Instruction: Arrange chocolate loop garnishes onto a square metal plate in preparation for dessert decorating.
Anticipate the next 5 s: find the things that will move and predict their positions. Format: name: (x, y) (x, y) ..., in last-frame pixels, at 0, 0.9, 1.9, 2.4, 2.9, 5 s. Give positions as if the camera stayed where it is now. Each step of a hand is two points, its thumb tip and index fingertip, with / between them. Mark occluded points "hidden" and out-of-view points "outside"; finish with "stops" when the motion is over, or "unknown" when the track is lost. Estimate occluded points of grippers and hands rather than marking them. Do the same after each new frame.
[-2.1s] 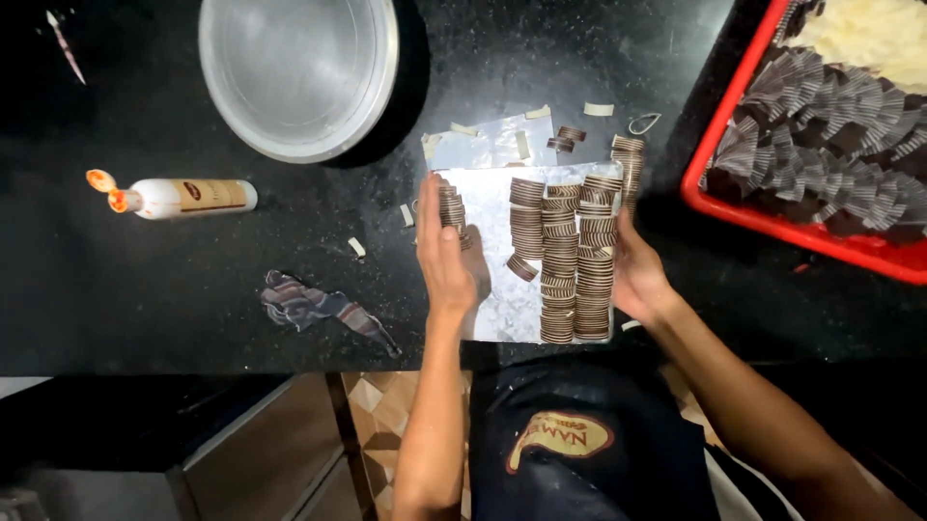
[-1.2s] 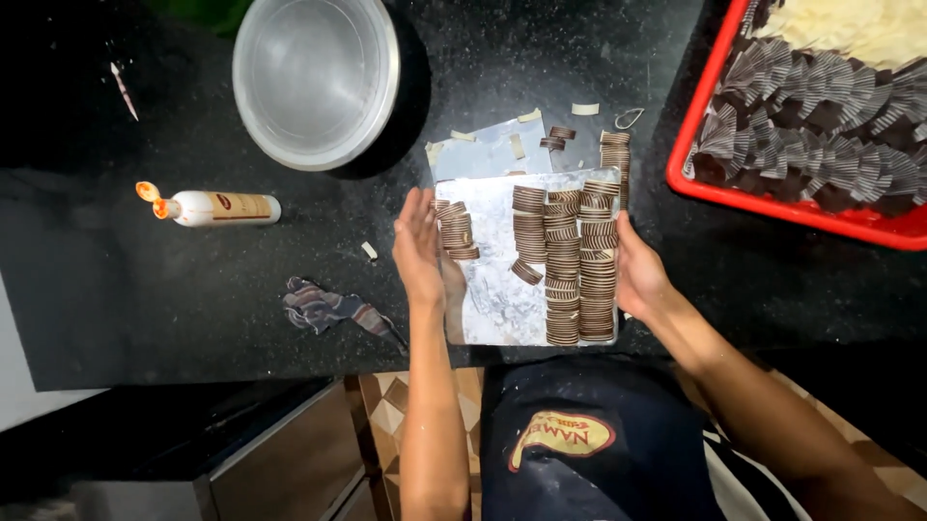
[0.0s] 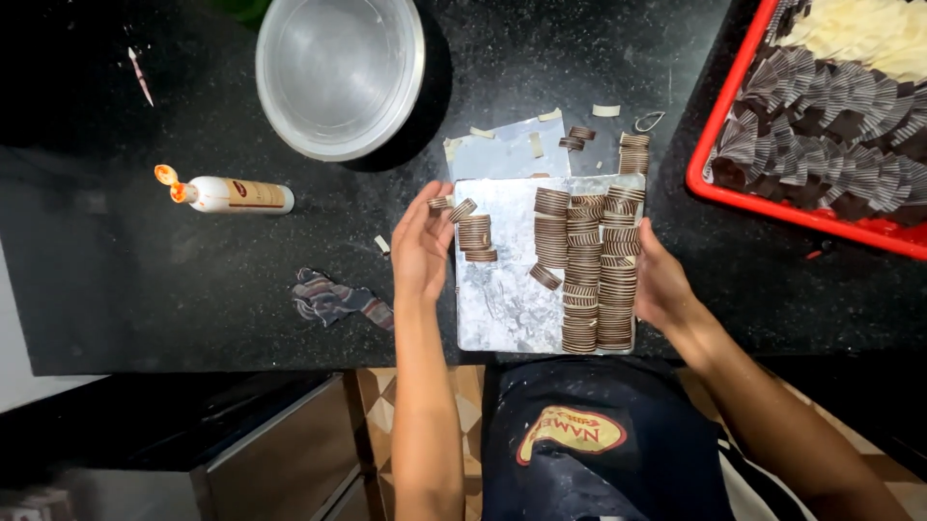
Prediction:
square metal plate: (547, 265) (542, 266) (546, 260) (543, 261) (552, 248) (639, 340)
short stack of striped chocolate loops: (474, 232) (477, 227) (523, 215) (538, 210) (531, 196) (685, 293)
single striped chocolate loop: (545, 276) (539, 279) (539, 272) (539, 274) (557, 257) hidden
left hand: (421, 204)/(436, 184) (452, 205)/(450, 178) (509, 200)/(518, 160) (537, 212)/(541, 164) (562, 270)/(543, 245) (448, 246)/(468, 232)
right hand: (643, 220)/(594, 219) (639, 226)/(588, 230) (644, 225)/(597, 223) (644, 226)/(596, 223) (656, 222)/(607, 216) (753, 379)/(705, 346)

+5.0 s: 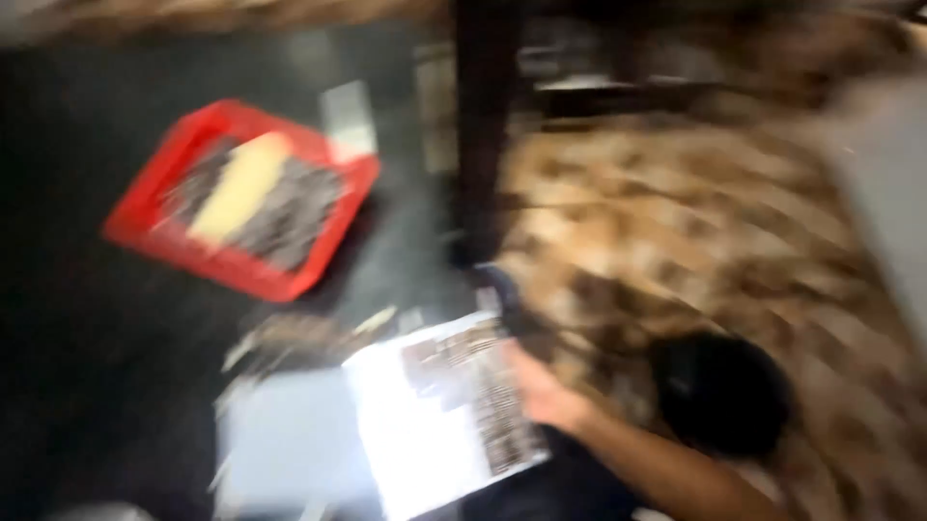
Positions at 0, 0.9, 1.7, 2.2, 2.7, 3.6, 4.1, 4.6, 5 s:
square metal plate: (443, 414) (399, 467) (404, 471) (398, 479) (400, 487) (423, 478) (544, 410) (534, 405) (538, 359)
pale blue rectangular sheet: (290, 441) (290, 441) (290, 441) (290, 441) (290, 441) (290, 441) (350, 406) (338, 416) (322, 420)
short stack of striped chocolate loops: (423, 365) (366, 427) (367, 432) (360, 443) (362, 451) (389, 441) (523, 375) (512, 367) (514, 328)
single striped chocolate loop: hidden (399, 467) (402, 475) (398, 483) (401, 490) hidden hidden hidden hidden
single striped chocolate loop: hidden outside (383, 520) (383, 513) (376, 508) (427, 494) (541, 426) (534, 418) (538, 371)
left hand: (346, 512)/(346, 485) outside (398, 516)/(359, 497) outside/(377, 519) (362, 516)/(359, 506) (378, 519)/(368, 503) (362, 436)/(340, 411) (374, 474)/(352, 446) (388, 416)/(368, 401)
right hand: (507, 343)/(475, 363) (463, 414)/(427, 427) (467, 410)/(434, 424) (458, 410)/(426, 425) (460, 415)/(427, 433) (486, 412)/(455, 430) (607, 387)/(575, 388) (598, 375)/(566, 380) (597, 333)/(572, 330)

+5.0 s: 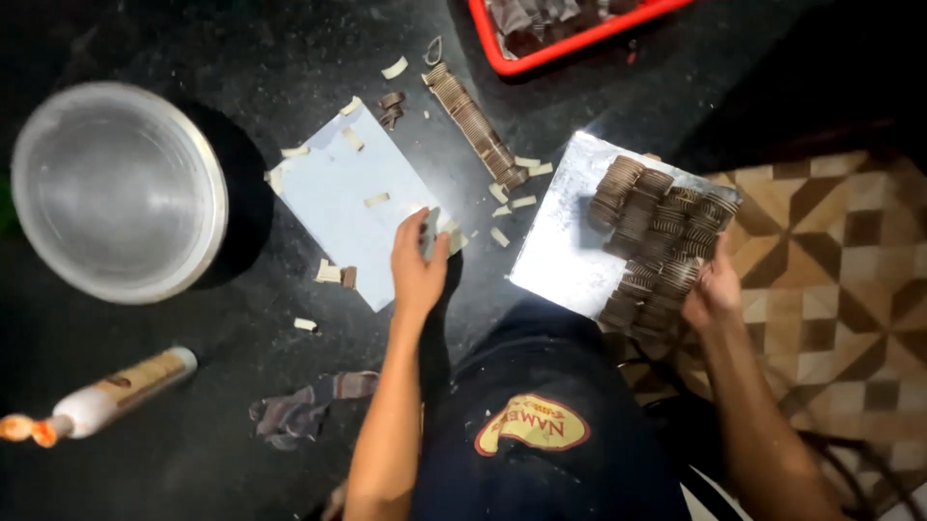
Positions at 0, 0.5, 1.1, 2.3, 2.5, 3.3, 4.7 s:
square metal plate: (624, 239) (655, 146) (651, 96) (620, 93) (620, 95) (654, 101) (589, 117)
pale blue rectangular sheet: (362, 205) (384, 179) stops
short stack of striped chocolate loops: (614, 191) (625, 102) (606, 62) (568, 75) (568, 76) (602, 78) (539, 97)
single striped chocolate loop: (617, 250) (646, 163) (643, 116) (617, 117) (616, 117) (653, 121) (588, 136)
row of striped chocolate loops: (497, 158) (497, 158) hidden (501, 145) (505, 144) (508, 134) (496, 158)
left hand: (442, 235)/(424, 210) (502, 126)/(459, 97) (507, 79)/(450, 55) (463, 110)/(463, 114) (466, 97)/(469, 106) (530, 130)/(506, 110) (477, 113)/(457, 119)
right hand: (717, 241)/(684, 224) (757, 102)/(713, 109) (742, 20)/(689, 43) (698, 9)/(651, 34) (694, 11)/(645, 41) (738, 15)/(688, 45) (660, 38)/(616, 67)

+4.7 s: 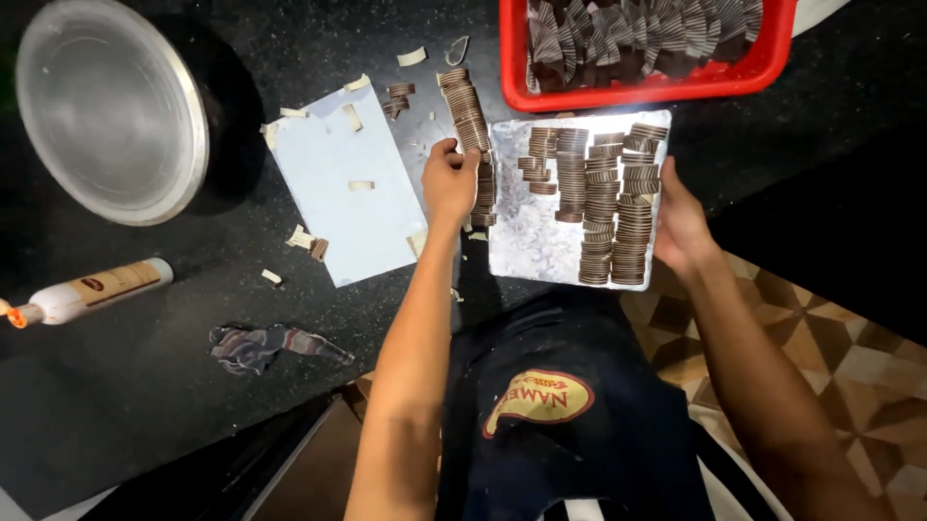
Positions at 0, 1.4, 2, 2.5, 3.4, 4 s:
short stack of striped chocolate loops: (539, 159) (546, 162) (551, 166) (553, 171) stops
single striped chocolate loop: (568, 217) (568, 223) (574, 229) stops
row of striped chocolate loops: (484, 185) (527, 158) (528, 168) (518, 181) (517, 193) (528, 191)
left hand: (473, 148)/(454, 141) (536, 156)/(531, 133) (521, 153)/(524, 139) (526, 194)/(505, 170) (527, 195)/(507, 182) (529, 191)/(518, 186)
right hand: (671, 159)/(621, 164) (672, 173)/(628, 168) (679, 181)/(633, 179) (680, 184)/(635, 181) stops

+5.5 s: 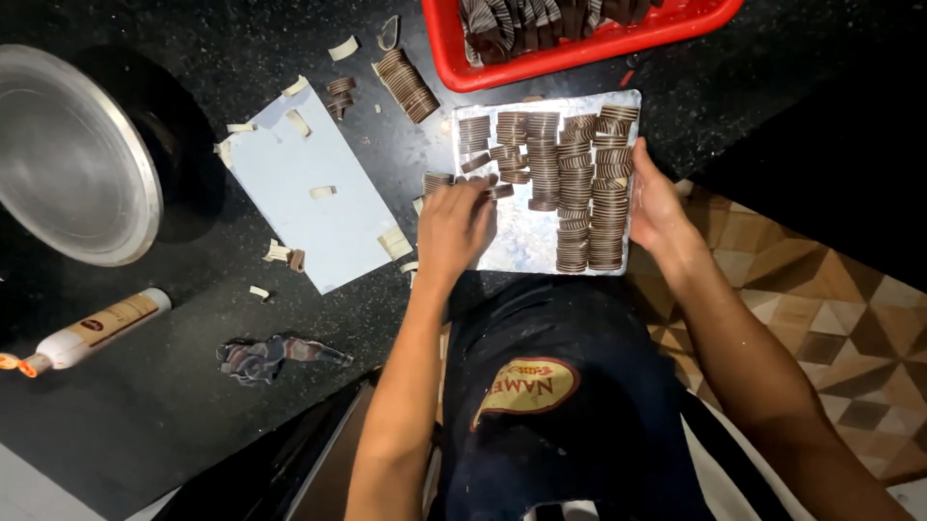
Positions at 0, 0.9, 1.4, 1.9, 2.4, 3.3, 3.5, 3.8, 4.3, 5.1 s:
square metal plate: (545, 184) (545, 186) (545, 186) (547, 187) (555, 191) (567, 191) stops
short stack of striped chocolate loops: (510, 145) (508, 142) (511, 141) (512, 143) (521, 142) (537, 142) stops
single striped chocolate loop: (542, 205) (543, 209) (544, 209) (546, 210) (551, 211) (562, 213) stops
row of striped chocolate loops: (463, 182) (469, 184) (440, 192) (440, 192) (442, 195) (439, 190) (438, 196) (438, 207) (442, 207) (465, 221)
left hand: (489, 205)/(485, 185) (478, 193)/(460, 178) (510, 186)/(498, 193) (513, 187)/(486, 158) (455, 208)/(438, 169) (447, 190)/(434, 179) (469, 203)/(460, 189) (508, 218)/(504, 201) (443, 222)/(433, 197) (463, 235)/(456, 209)
right hand: (642, 140)/(598, 143) (641, 142)/(596, 145) (643, 143)/(598, 146) (642, 146)/(600, 148) (651, 147)/(605, 152) (666, 153)/(621, 151) stops

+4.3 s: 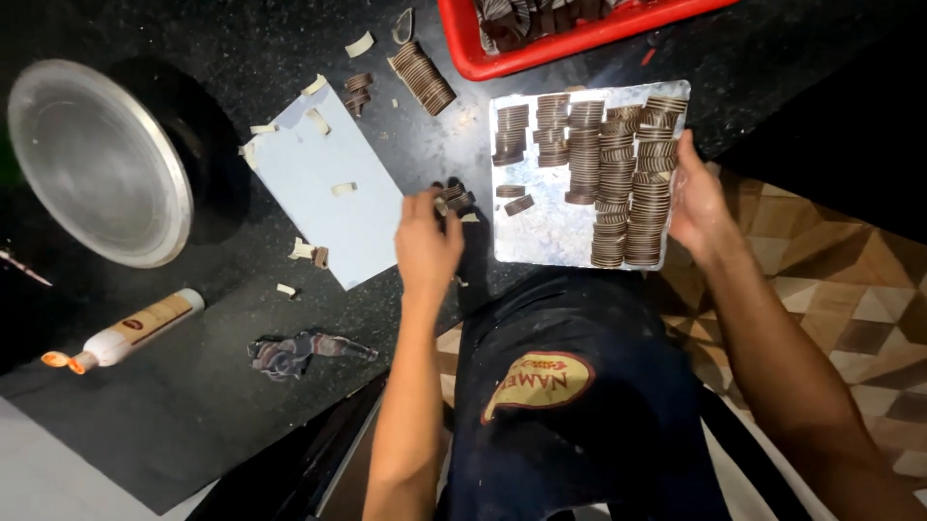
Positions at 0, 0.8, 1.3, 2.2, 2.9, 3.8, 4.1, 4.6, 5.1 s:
row of striped chocolate loops: (455, 198) (477, 211) (476, 210) (503, 232) (509, 205) (498, 189) (501, 194) (506, 193) (510, 189)
left hand: (456, 213)/(445, 189) (475, 224)/(468, 199) (481, 218)/(472, 204) (514, 251)/(508, 231) (520, 226)/(508, 218) (515, 186)/(471, 167) (528, 194)/(468, 161) (530, 209)/(477, 165) (447, 135)/(385, 90)

